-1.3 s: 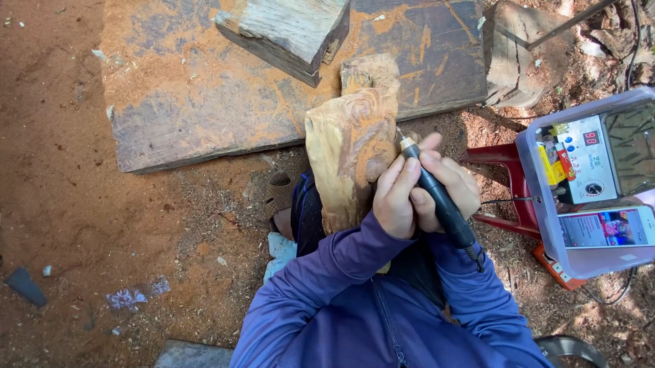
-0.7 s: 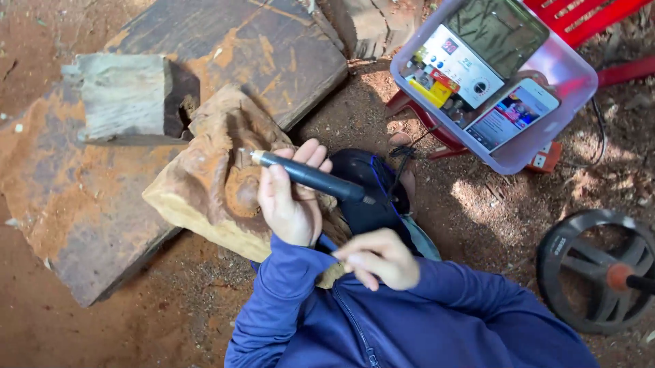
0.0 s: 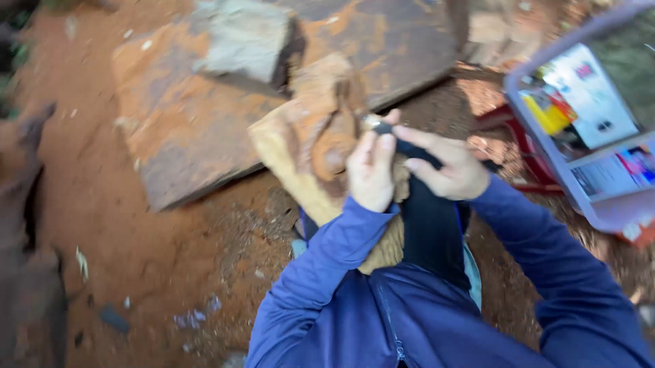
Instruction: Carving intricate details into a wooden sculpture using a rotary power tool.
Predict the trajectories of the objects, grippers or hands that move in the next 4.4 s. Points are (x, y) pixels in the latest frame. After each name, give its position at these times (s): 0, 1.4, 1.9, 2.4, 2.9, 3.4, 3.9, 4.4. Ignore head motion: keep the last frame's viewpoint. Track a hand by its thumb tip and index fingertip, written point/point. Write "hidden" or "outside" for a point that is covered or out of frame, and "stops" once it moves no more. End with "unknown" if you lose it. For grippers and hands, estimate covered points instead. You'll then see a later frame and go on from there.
black rotary carving tool: (409, 149) (391, 138) (391, 139) (387, 139) stops
left hand: (388, 136)/(393, 121) (383, 136)/(391, 130) (381, 135)/(391, 137) (380, 137)/(390, 133) (380, 137)/(391, 137) stops
right hand: (411, 164)/(399, 135) (390, 148)/(376, 130) stops

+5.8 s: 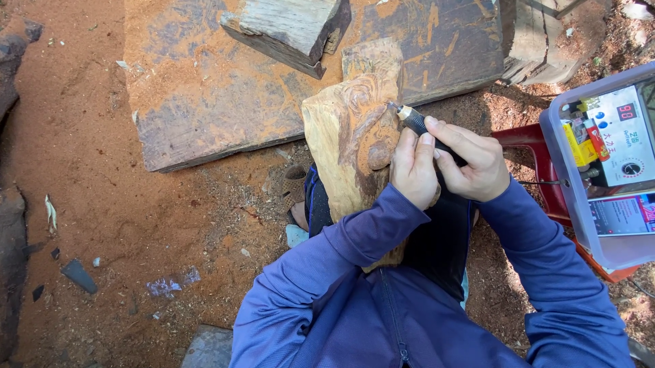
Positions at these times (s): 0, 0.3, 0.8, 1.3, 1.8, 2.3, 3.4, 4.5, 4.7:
left hand: (426, 133)/(436, 137) (427, 134)/(435, 144) (428, 132)/(437, 139) (432, 134)/(442, 131) (428, 133)/(439, 124) (430, 133)/(439, 123) (421, 141)/(432, 138) (434, 143)/(443, 135) (433, 140)/(442, 136)
right hand: (435, 148)/(424, 127) (435, 149)/(426, 126) (436, 149)/(425, 124) (437, 147)/(426, 123) (435, 142)/(421, 119) (435, 142)/(424, 118) (425, 163)/(418, 129) (464, 153)/(436, 120) (463, 150)/(434, 119)

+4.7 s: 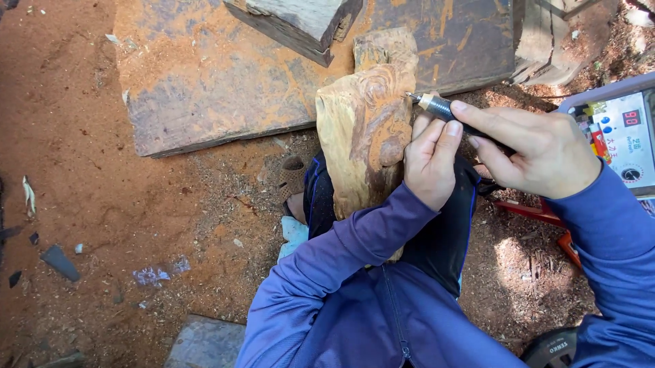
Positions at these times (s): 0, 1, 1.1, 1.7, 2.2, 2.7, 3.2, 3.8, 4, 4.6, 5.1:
black rotary carving tool: (468, 124) (458, 134) (458, 135) (460, 129) (458, 128) (456, 131) (452, 140) (454, 138) stops
left hand: (456, 129)/(466, 125) (450, 137)/(458, 111) (448, 136)/(455, 109) (441, 126)/(461, 105) (445, 129)/(458, 105) (445, 131)/(456, 108) (450, 140)/(458, 122) (452, 140)/(458, 122) (452, 139)/(459, 119) (459, 139)/(466, 120) (457, 139)/(466, 122)
right hand: (488, 140)/(461, 105) (469, 153)/(459, 110) (469, 154)/(460, 111) (461, 145)/(463, 106) (458, 149)/(462, 110) (456, 151)/(459, 112) (454, 157)/(453, 122) (457, 157)/(451, 122) (460, 158)/(453, 122) stops

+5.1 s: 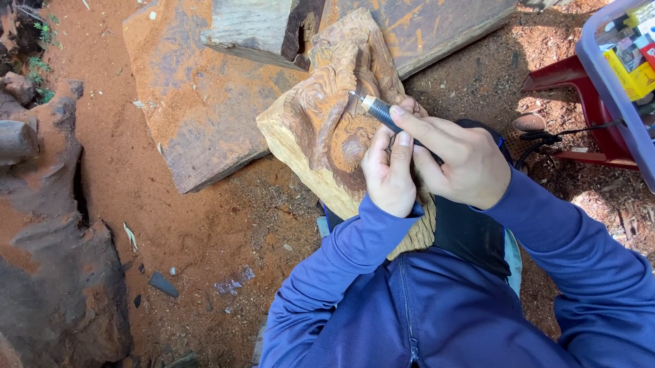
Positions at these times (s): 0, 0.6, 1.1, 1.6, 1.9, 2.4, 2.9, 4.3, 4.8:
black rotary carving tool: (405, 128) (416, 131) (411, 128) (410, 128) (409, 127) (415, 131) (410, 128) (482, 161) (415, 194)
carved wooden sculpture: (343, 136) (343, 136) (343, 136) (343, 136) (343, 136) (343, 136) (343, 136) (355, 153) (328, 169)
left hand: (406, 131)/(411, 109) (415, 135)/(420, 119) (410, 136)/(414, 115) (410, 132)/(413, 111) (408, 132)/(413, 113) (412, 136)/(417, 116) (408, 138)/(410, 115) (338, 235)/(315, 214) (395, 190)/(406, 168)
right hand: (421, 145)/(395, 114) (428, 147)/(404, 119) (422, 141)/(398, 116) (421, 141)/(397, 113) (421, 142)/(397, 113) (424, 140)/(401, 118) (418, 139)/(395, 118) (476, 180)/(478, 138) (434, 218)/(399, 183)

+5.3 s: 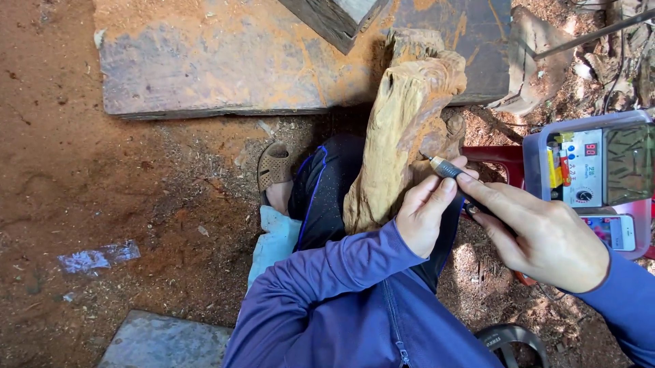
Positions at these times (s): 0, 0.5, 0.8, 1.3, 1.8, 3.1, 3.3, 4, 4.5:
black rotary carving tool: (475, 196) (477, 200) (480, 203) (482, 201) (482, 201) (464, 179) (466, 176) (467, 180) (460, 178)
left hand: (451, 185)/(465, 162) (455, 189)/(467, 163) (458, 191)/(469, 166) (459, 190)/(473, 164) (461, 192)/(474, 170) (436, 170)/(454, 162) (441, 166)/(461, 159) (441, 175)/(457, 159) (431, 177)/(436, 155)
right hand: (491, 223)/(468, 179) (496, 229)/(469, 183) (500, 233)/(473, 184) (501, 230)/(474, 184) (500, 226)/(476, 184) (477, 199)/(462, 168) (482, 199)/(468, 166) (488, 198)/(469, 174) (476, 205)/(468, 178)

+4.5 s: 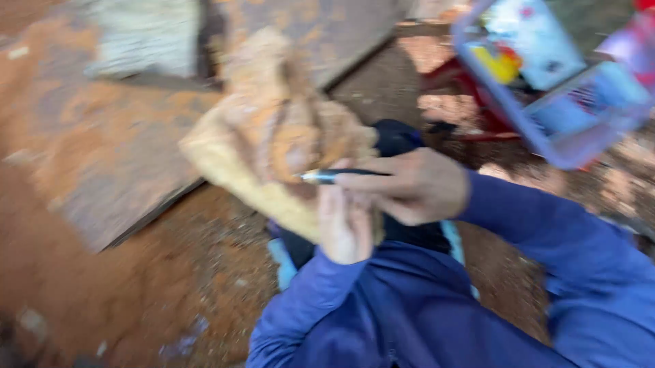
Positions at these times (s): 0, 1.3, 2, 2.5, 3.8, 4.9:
black rotary carving tool: (354, 178) (367, 180) (368, 185) (365, 186) (363, 192) (363, 184)
left hand: (334, 189)/(334, 162) (353, 183)/(365, 156) (355, 187)/(364, 157) (353, 187)/(362, 159) (350, 191)/(352, 158) (344, 185)/(352, 158)
right hand: (376, 198)/(343, 188) (388, 198)/(346, 176) (388, 199)/(346, 182) (387, 200)/(344, 182) (379, 216)/(349, 187) (381, 202)/(349, 177)

